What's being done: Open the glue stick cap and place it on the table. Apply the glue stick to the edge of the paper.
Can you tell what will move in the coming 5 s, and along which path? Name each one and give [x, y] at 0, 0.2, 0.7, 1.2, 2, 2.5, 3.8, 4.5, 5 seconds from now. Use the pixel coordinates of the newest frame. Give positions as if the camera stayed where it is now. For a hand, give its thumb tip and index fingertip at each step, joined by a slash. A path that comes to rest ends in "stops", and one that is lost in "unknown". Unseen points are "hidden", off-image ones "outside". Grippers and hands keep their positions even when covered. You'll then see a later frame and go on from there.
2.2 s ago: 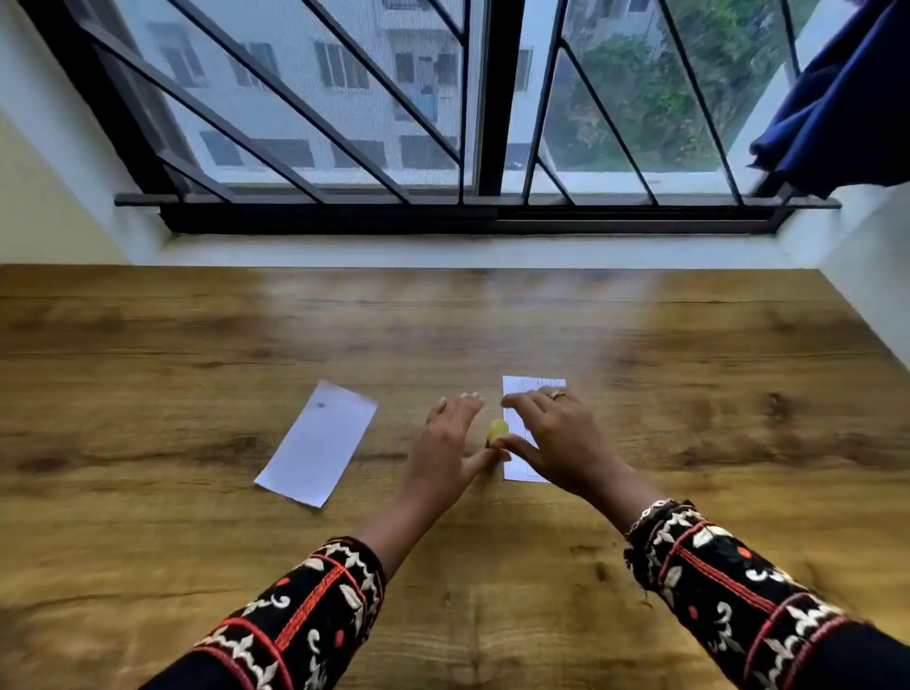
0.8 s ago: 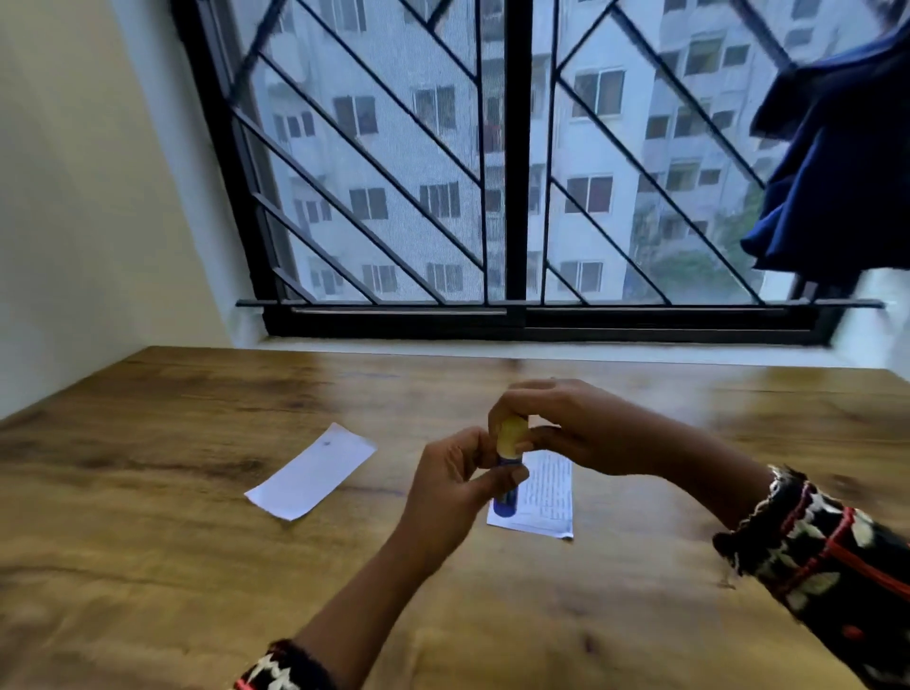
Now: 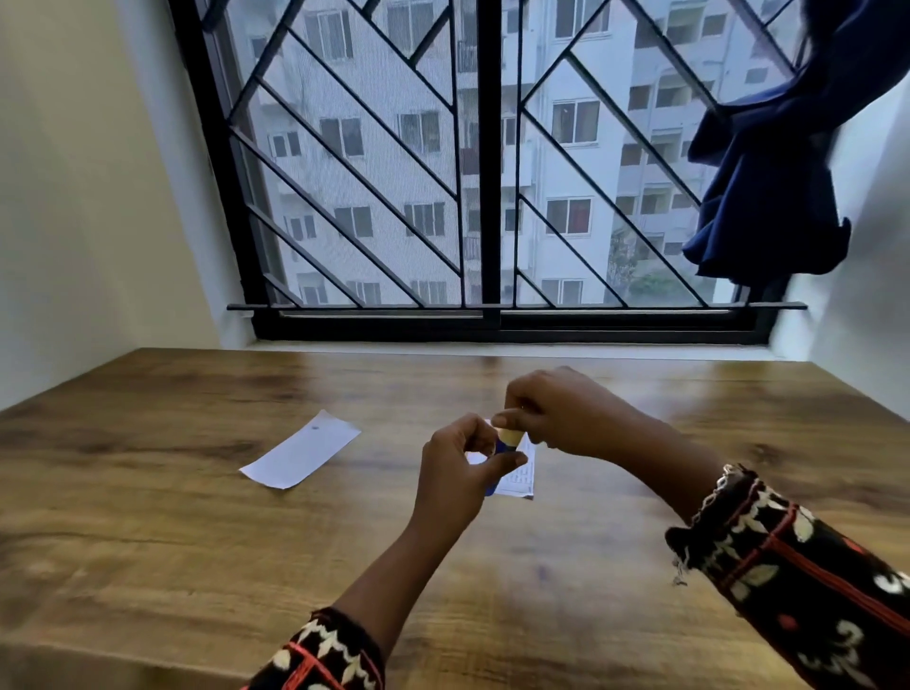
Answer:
blue glue stick: [500, 461] [501, 469] [493, 458] [490, 465] [507, 441] [510, 443] [517, 424] stops
yellow glue stick cap: [510, 432] [518, 434] [588, 440] [594, 468] stops
left hand: [522, 454]/[501, 455] [522, 462]/[504, 466] [499, 450]/[496, 441] [500, 459]/[490, 450] [522, 427]/[501, 426] [526, 441]/[508, 434] [527, 418]/[516, 410] [530, 413]/[520, 403] [530, 412]/[526, 399]
right hand: [493, 413]/[507, 413] [516, 430]/[509, 428] [587, 450]/[580, 434] [601, 482]/[590, 455] [516, 461]/[499, 448] [521, 459]/[494, 461] [524, 444]/[500, 449] [528, 439]/[500, 445] [530, 429]/[513, 469]

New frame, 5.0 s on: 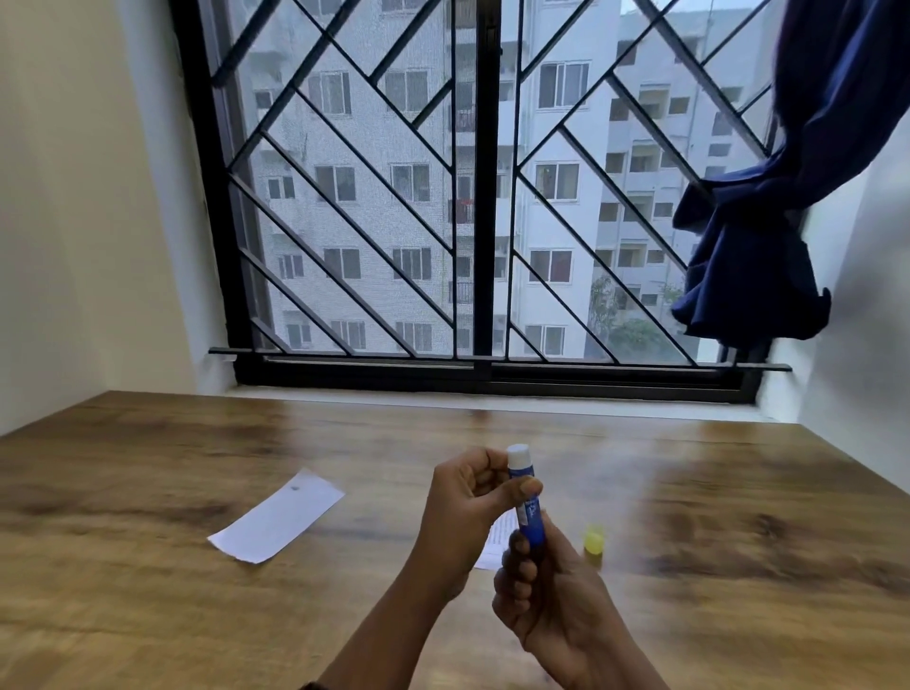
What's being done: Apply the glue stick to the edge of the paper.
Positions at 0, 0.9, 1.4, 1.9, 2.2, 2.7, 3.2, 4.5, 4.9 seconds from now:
blue glue stick: [528, 495] [497, 469] [498, 488] [519, 482] [557, 478] [574, 549] [584, 569] [455, 563] [462, 564]
slightly curled white paper slip: [277, 518] [277, 518] [283, 512] [313, 488] [465, 555] [526, 649] stops
left hand: [535, 485]/[531, 470] [346, 503]/[334, 489] [290, 522]/[285, 518] [310, 493]/[307, 495] [433, 536]/[438, 538] [498, 591]/[504, 599] [542, 646]/[545, 623] [553, 679]/[549, 611] [551, 676]/[546, 610]
right hand: [533, 501]/[518, 551] [506, 490]/[483, 480] [508, 503]/[482, 494] [533, 497]/[506, 493] [571, 491]/[544, 485] [580, 561]/[560, 561] [586, 580]/[569, 581] [456, 568]/[440, 549] [464, 570]/[449, 554]

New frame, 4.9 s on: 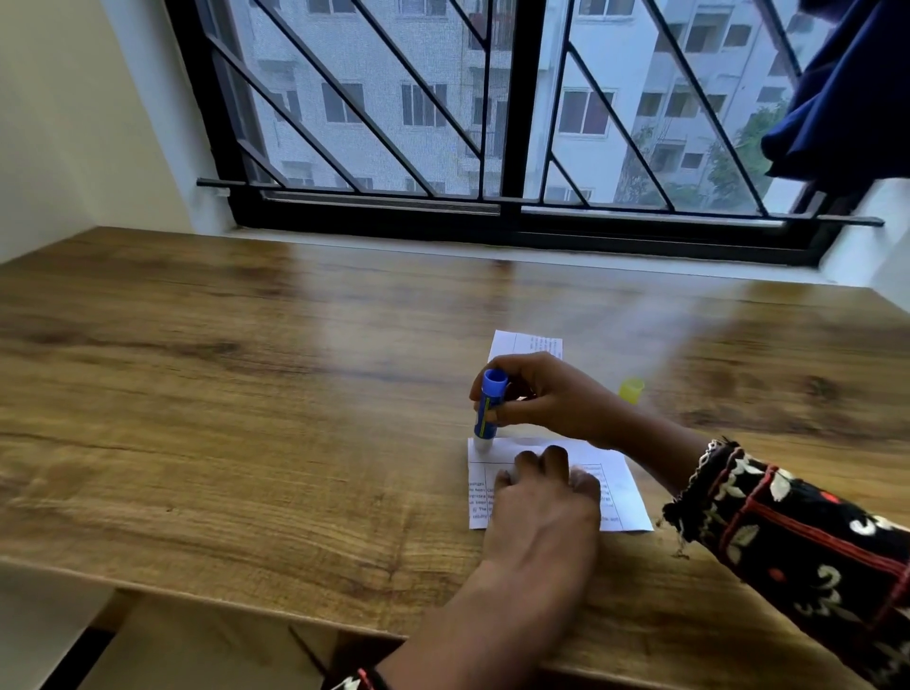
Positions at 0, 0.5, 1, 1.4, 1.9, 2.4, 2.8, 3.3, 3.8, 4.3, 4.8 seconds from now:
blue glue stick: [489, 407] [545, 409] [600, 408] [626, 407] [640, 436] [657, 477] [699, 459] [683, 433] [621, 389] [597, 394] [613, 438]
left hand: [576, 508]/[574, 453] [567, 500]/[572, 453] [575, 490]/[580, 455] [582, 487]/[580, 458] [587, 488]/[582, 452] [584, 485]/[588, 447] [549, 475]/[570, 456] [579, 476]/[553, 448] [574, 469]/[575, 448] [569, 470]/[576, 445] [571, 474]/[571, 452]
right hand: [491, 413]/[476, 397] [545, 415]/[528, 396] [603, 415]/[586, 396] [625, 415]/[612, 396] [639, 444]/[623, 423] [656, 485]/[635, 463] [714, 468]/[685, 444] [688, 434]/[672, 417] [613, 389]/[612, 374] [591, 397]/[592, 379] [605, 445]/[601, 421]

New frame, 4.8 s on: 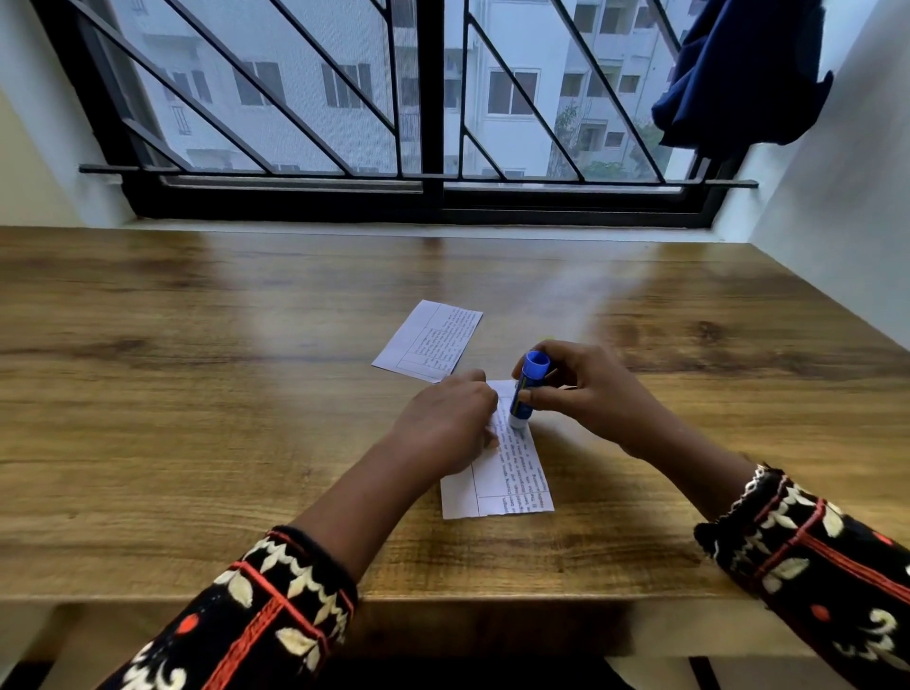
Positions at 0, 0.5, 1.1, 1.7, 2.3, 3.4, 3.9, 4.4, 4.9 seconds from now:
blue glue stick: [528, 390] [544, 446] [612, 415] [599, 394] [588, 408] [681, 416] [679, 337] [637, 349] [635, 339]
left hand: [495, 429]/[495, 410] [495, 428]/[490, 409] [506, 415]/[479, 394] [527, 443]/[548, 420] [531, 447]/[549, 422] [529, 434]/[540, 413] stops
right hand: [520, 397]/[517, 377] [536, 457]/[525, 435] [600, 422]/[594, 401] [585, 399]/[582, 380] [574, 414]/[571, 391] [688, 431]/[686, 412] [662, 352]/[662, 326] [623, 367]/[635, 343] [677, 278]/[694, 240]

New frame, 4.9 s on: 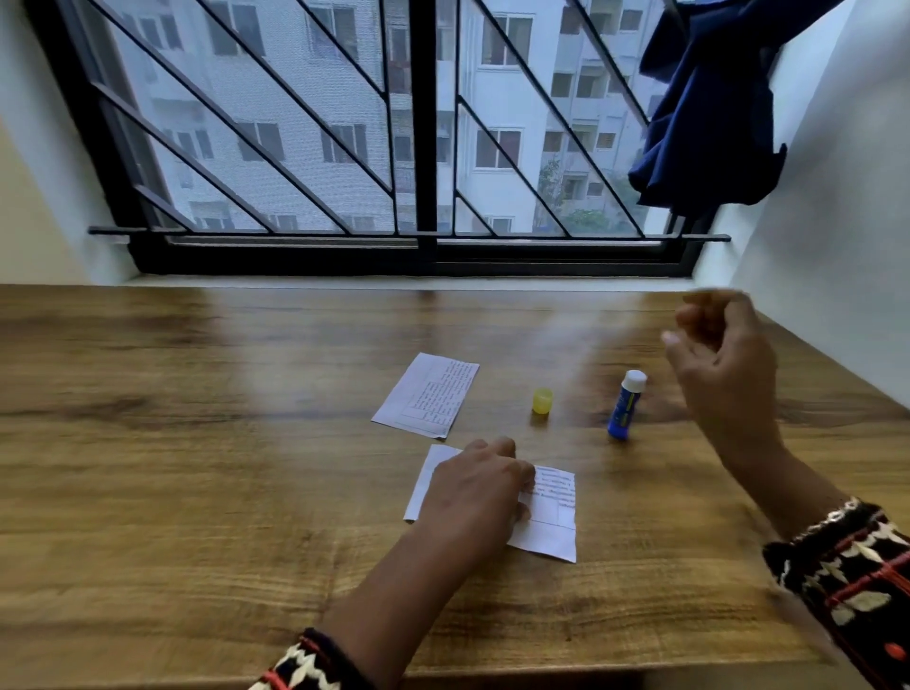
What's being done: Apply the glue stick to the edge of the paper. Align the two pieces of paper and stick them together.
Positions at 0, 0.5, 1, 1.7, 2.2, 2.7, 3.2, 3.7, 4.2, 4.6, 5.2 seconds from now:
slightly curled white paper slip: [496, 501] [496, 501] [496, 501] [496, 501] [496, 501] [496, 501] [519, 520] [526, 526] [505, 457] [496, 429] [501, 419]
flat white paper slip: [427, 396] [427, 396] [423, 392] [485, 309] [503, 393] [559, 431] [556, 453] [559, 456] [540, 468] [502, 454] [502, 427]
left hand: [523, 489]/[535, 464] [514, 492]/[525, 468] [508, 485]/[513, 465] [493, 419]/[495, 425] [426, 375]/[421, 377] [446, 448]/[407, 440] [438, 441]/[432, 435] [452, 468]/[436, 453] [444, 424]/[439, 422] [423, 417]/[426, 405] [424, 398]/[416, 396]
right hand: [663, 335]/[675, 301] [418, 412]/[416, 404] [427, 413]/[432, 414] [569, 302]/[567, 302] [599, 382]/[589, 390] [624, 442]/[627, 431] [623, 461]/[623, 445] [630, 460]/[626, 449] [610, 449]/[611, 448] [568, 411]/[577, 366] [579, 396]/[574, 378]

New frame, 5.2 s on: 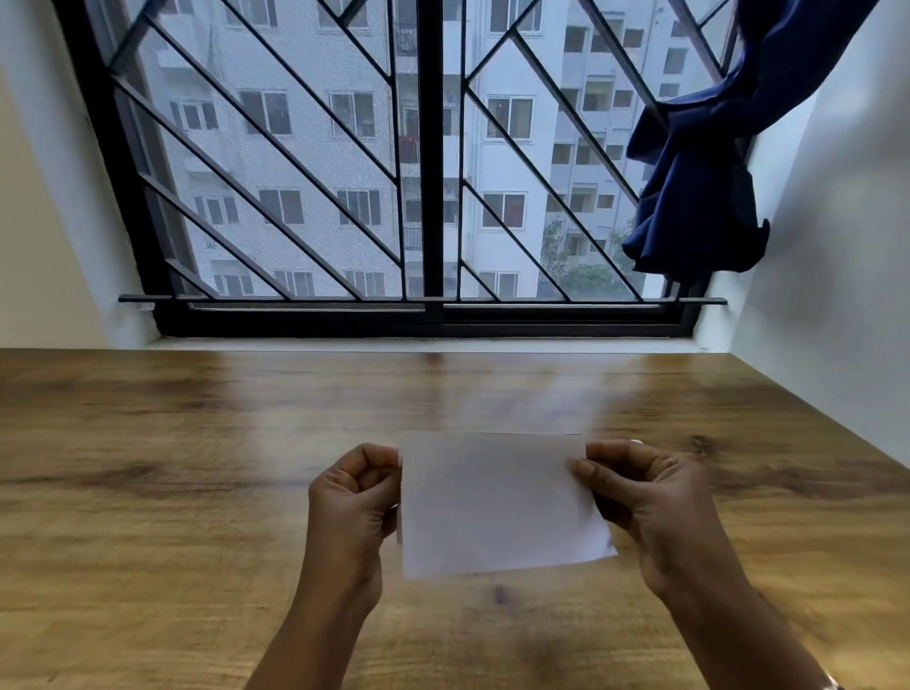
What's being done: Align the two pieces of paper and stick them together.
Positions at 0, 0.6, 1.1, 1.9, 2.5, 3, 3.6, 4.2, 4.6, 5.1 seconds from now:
slightly curled white paper slip: [499, 498] [501, 503] [502, 500] [495, 497] [494, 498] [478, 466] [463, 422] [423, 368] [414, 363] [383, 379]
flat white paper slip: [502, 504] [503, 506] [509, 500] [501, 496] [499, 496] [482, 464] [464, 418] [428, 367] [419, 364] [386, 379]
left hand: [425, 473]/[417, 473] [419, 471]/[420, 472] [423, 467]/[413, 468] [418, 441]/[420, 455] [416, 441]/[414, 447] [411, 402]/[411, 410] [429, 333]/[440, 337] [369, 294]/[367, 296] [343, 309]/[335, 306] [452, 322]/[455, 324]
right hand: [578, 473]/[572, 455] [576, 474]/[583, 462] [580, 477]/[585, 468] [579, 477]/[578, 465] [576, 477]/[574, 471] [563, 454]/[567, 444] [428, 354]/[435, 345] [472, 359]/[472, 351] [489, 344]/[490, 340] [453, 342]/[454, 339]

